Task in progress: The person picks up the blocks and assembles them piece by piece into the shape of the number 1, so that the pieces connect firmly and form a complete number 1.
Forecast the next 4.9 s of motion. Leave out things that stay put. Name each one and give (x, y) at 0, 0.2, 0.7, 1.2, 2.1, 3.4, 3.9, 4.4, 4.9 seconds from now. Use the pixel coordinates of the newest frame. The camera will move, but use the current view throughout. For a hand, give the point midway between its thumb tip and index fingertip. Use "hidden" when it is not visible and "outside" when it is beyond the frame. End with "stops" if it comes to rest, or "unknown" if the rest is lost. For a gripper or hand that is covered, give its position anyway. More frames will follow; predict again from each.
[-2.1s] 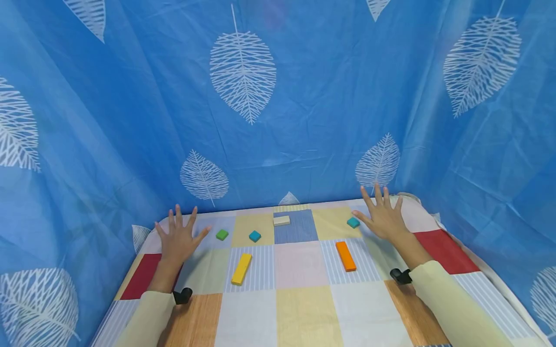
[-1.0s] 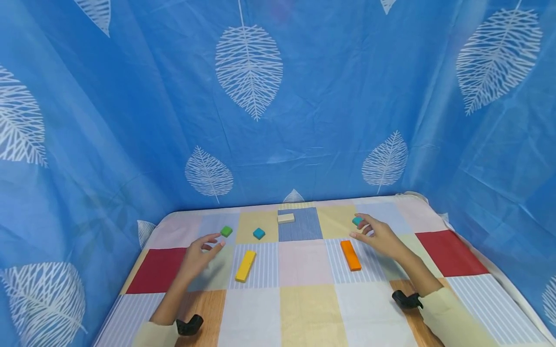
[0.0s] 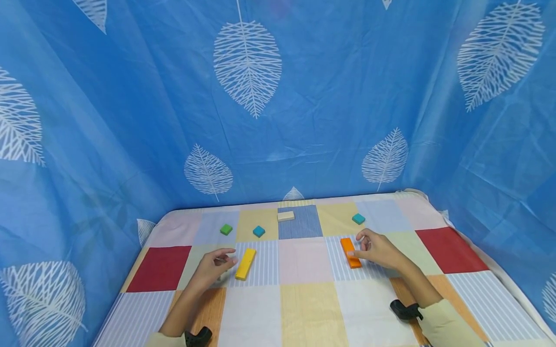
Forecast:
left hand: (236, 258) (237, 259) (239, 262) (243, 267) (245, 272) (240, 272) (239, 271) (240, 271) (246, 271)
right hand: (357, 248) (357, 249) (357, 251) (357, 254) (355, 259) (359, 259) (360, 258) (358, 256) (357, 254)

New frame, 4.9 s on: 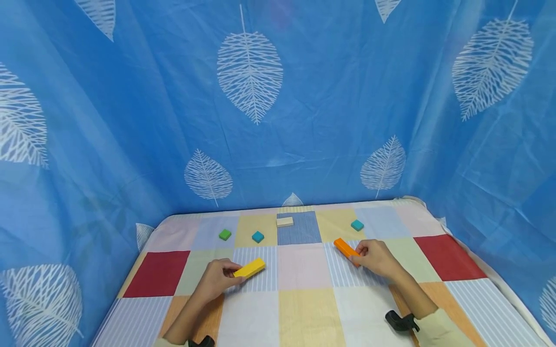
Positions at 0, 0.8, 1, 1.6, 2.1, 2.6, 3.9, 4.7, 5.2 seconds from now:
long yellow block: (249, 269) (276, 275) (284, 279) (305, 289) stops
long orange block: (347, 250) (337, 247) (334, 247) (321, 252) (315, 259) (314, 261) (310, 265) stops
left hand: (246, 276) (271, 280) (280, 283) (300, 294) (300, 296) (301, 296) (296, 294) stops
right hand: (356, 259) (347, 256) (344, 256) (331, 259) (324, 266) (321, 269) (319, 274) (316, 255) (309, 250)

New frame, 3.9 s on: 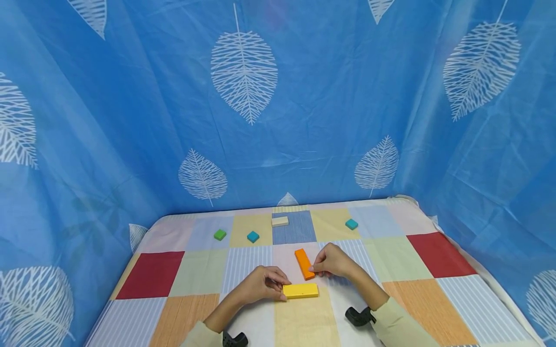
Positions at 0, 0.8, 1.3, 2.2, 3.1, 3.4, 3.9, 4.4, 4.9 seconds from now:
right hand: (314, 273) (311, 254) (304, 250) (304, 253) (303, 256) stops

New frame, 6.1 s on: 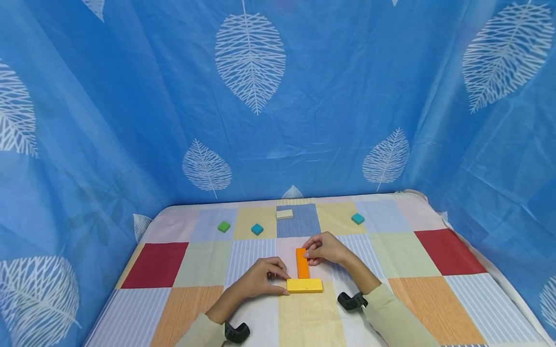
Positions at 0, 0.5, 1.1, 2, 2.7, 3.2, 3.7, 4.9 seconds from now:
short cream block: (285, 214) (285, 214) (285, 214) (285, 214) (283, 214) (284, 214) (286, 214) (298, 224)
right hand: (305, 254) (308, 248) (302, 229) (291, 211) (290, 212) (291, 215) (293, 215) (306, 225)

